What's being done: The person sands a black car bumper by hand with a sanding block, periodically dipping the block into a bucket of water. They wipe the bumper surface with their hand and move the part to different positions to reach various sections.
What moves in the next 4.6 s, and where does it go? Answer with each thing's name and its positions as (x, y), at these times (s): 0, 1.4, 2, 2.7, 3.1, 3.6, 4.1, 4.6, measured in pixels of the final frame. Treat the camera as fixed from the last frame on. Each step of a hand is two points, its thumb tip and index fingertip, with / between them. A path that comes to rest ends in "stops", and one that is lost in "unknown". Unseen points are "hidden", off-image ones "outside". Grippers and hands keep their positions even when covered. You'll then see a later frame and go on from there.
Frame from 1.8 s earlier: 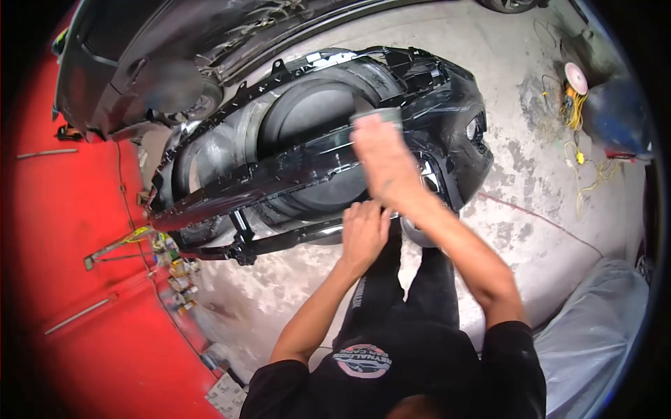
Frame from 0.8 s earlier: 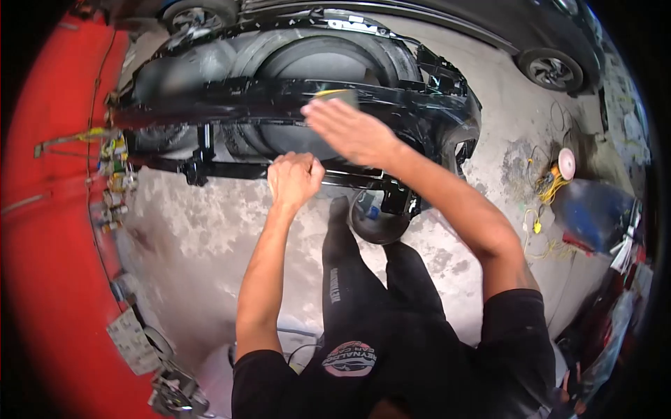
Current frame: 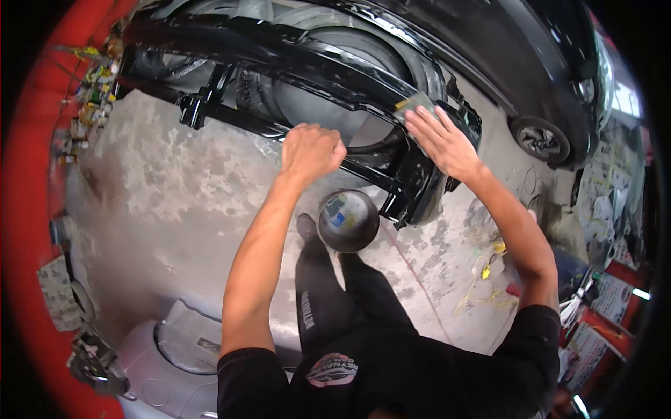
gray and yellow sanding block: (416, 111) (390, 93) (365, 95) (487, 150) (479, 147) (468, 139) (482, 156) (480, 147)
left hand: (338, 138)/(329, 143) (338, 140)/(330, 144) (337, 140)/(329, 144) (360, 130)/(358, 126) (426, 81)/(397, 80) (419, 81)/(398, 78) (417, 79)/(399, 78) (420, 82)/(402, 82)
right hand: (421, 138)/(404, 112) (388, 121)/(377, 92) (367, 126)/(350, 98) (477, 155)/(486, 142) (459, 148)/(474, 133) (451, 142)/(471, 132) (470, 153)/(477, 145) (474, 148)/(480, 140)

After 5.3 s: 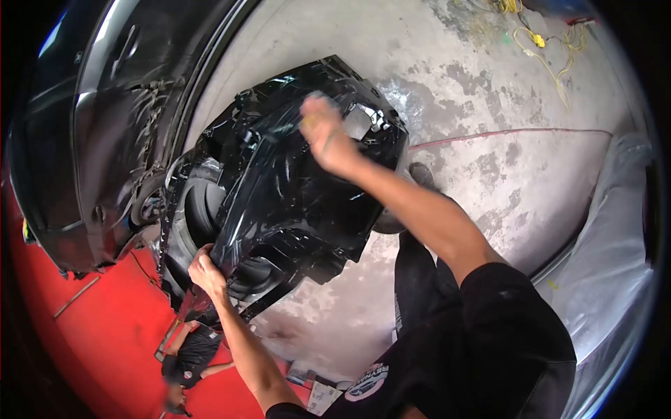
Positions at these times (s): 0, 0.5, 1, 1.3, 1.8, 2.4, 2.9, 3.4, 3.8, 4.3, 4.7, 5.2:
gray and yellow sanding block: (319, 109) (272, 177) (311, 142) (291, 180) (271, 198) (257, 168) (301, 170) (266, 224) (258, 224) (295, 227) (297, 225) (280, 177)
right hand: (306, 123)/(305, 113) (266, 206)/(264, 170) (286, 158)/(294, 135) (269, 205)/(275, 176) (261, 214)/(262, 185) (256, 184)/(251, 162) (279, 186)/(283, 163) (260, 233)/(263, 210) (247, 244)/(249, 219) (287, 247)/(284, 223) (291, 248)/(286, 224) (278, 190)/(278, 164)

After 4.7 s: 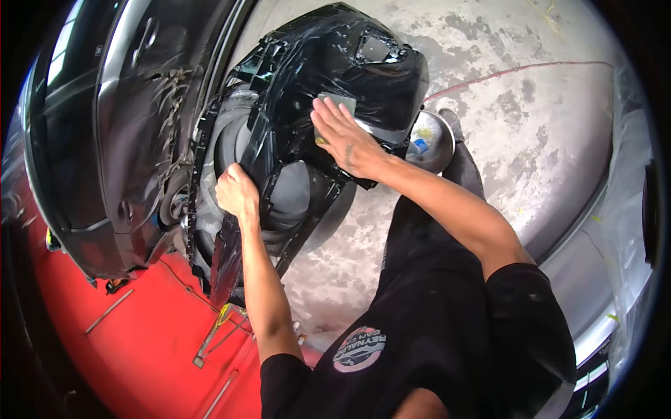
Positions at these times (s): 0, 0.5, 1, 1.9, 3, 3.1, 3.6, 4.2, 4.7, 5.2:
gray and yellow sanding block: (334, 112) (311, 69) (310, 70) (334, 61) (350, 102) (364, 87) (384, 76) (409, 77) (386, 106) (395, 73)
right hand: (331, 143)/(322, 110) (310, 81)/(308, 58) (307, 83)/(308, 60) (333, 74)/(323, 58) (354, 112)/(343, 93) (365, 98)/(354, 90) (383, 85)/(376, 79) (401, 96)/(392, 82) (391, 118)/(381, 99) (391, 77)/(382, 79)

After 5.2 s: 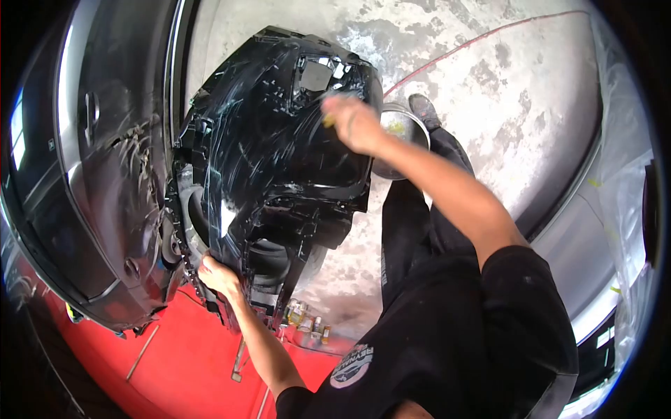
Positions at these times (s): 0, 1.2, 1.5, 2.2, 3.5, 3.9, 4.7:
gray and yellow sanding block: (339, 106) (292, 134) (252, 142) (223, 116) (238, 195) (224, 223) (223, 288)
left hand: (204, 254)/(208, 248) (204, 254)/(208, 247) (204, 253)/(210, 245) (203, 253)/(210, 244) (203, 251)/(212, 249) (199, 276)/(204, 264) (263, 302)/(261, 297)
right hand: (334, 115)/(326, 116) (285, 154)/(271, 136) (264, 155)/(244, 137) (226, 148)/(214, 132) (256, 210)/(230, 197) (248, 231)/(215, 231) (245, 286)/(230, 294)

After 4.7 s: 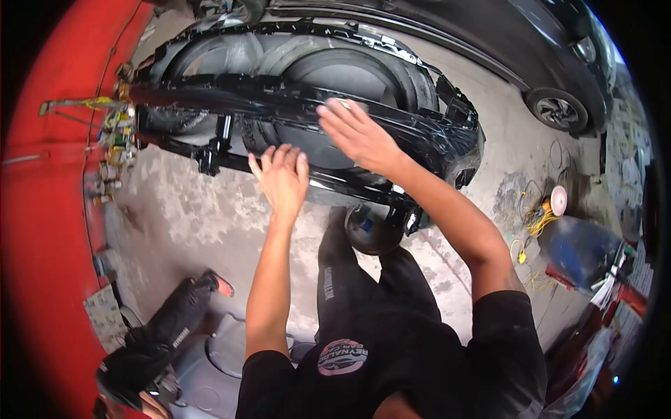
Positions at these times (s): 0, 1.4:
gray and yellow sanding block: (345, 110) (291, 126)
left hand: (302, 154)/(297, 147) (295, 163)/(282, 150)
right hand: (352, 141)/(335, 117) (323, 137)/(302, 119)

